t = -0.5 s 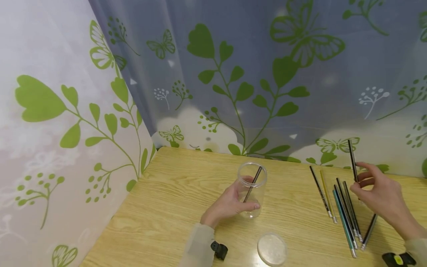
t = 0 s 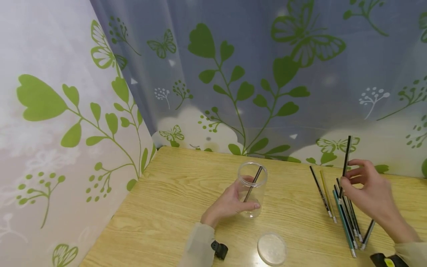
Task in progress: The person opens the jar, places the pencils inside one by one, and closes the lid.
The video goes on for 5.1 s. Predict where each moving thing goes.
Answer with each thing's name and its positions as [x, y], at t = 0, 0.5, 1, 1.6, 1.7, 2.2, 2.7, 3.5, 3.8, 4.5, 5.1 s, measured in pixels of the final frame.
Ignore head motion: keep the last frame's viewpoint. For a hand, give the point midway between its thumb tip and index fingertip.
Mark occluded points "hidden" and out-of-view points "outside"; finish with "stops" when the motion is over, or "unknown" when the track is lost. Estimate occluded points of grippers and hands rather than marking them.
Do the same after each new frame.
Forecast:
black pencil with pale stripe: [345, 169] [340, 164] [336, 159] [327, 155] [326, 153] [314, 146] [301, 143] [280, 154] [274, 158] [261, 178] [257, 189]
right hand: [338, 168] [330, 166] [327, 162] [320, 155] [319, 154] [311, 145] [299, 141] [283, 148] [277, 150] [272, 151] [266, 162]

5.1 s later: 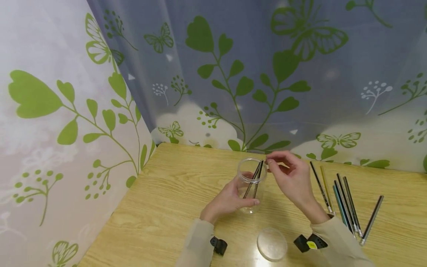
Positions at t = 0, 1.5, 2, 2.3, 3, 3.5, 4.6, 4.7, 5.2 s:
blue striped pencil: [345, 211] [345, 211] [345, 211] [345, 211] [345, 211] [345, 211] [348, 210] [348, 209] [350, 201]
right hand: [265, 158] [257, 161] [274, 164] [294, 168] [329, 187] [337, 194] [335, 192] [336, 190] [342, 180]

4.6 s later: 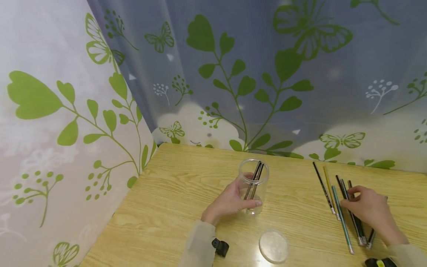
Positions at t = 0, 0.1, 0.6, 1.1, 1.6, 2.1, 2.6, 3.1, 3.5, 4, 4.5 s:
blue striped pencil: [352, 212] [352, 211] [354, 202] [351, 188] [349, 176] [346, 167] [339, 158] [325, 150] [311, 146] [302, 143] [284, 149]
right hand: [338, 193] [340, 191] [346, 181] [350, 169] [353, 159] [353, 153] [350, 146] [336, 137] [322, 134] [313, 130] [293, 134]

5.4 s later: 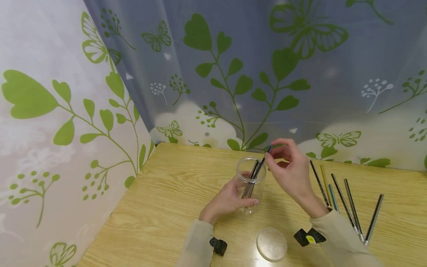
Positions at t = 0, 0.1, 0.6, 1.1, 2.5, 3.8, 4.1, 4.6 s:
blue striped pencil: [258, 171] [250, 183] stops
right hand: [266, 150] [263, 153] [258, 160] [258, 159] [258, 165] [294, 172] [309, 176] [342, 183]

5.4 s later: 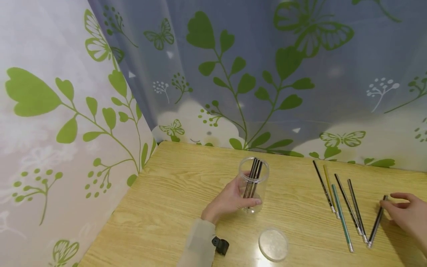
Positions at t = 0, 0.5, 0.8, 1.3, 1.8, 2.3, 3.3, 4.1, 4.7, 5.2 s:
navy and silver striped pencil: [378, 221] [378, 221] [380, 223] [384, 215] [382, 209] [379, 201] [352, 176] [336, 160] [321, 142] [297, 136]
right hand: [381, 195] [380, 197] [381, 197] [386, 186] [381, 177] [383, 170] [359, 151] [347, 136] [336, 121] [311, 116]

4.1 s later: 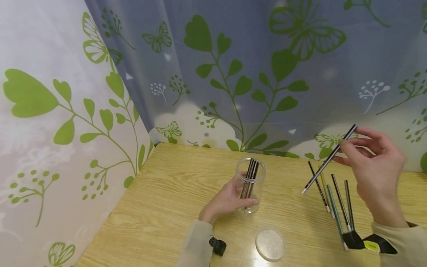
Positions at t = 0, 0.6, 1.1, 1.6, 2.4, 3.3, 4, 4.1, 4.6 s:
navy and silver striped pencil: [329, 159] [315, 143] [291, 137] [275, 149] [260, 172] [259, 185] stops
right hand: [341, 137] [329, 122] [305, 117] [283, 128] [266, 150] [270, 158] [327, 180] [331, 183] [347, 193]

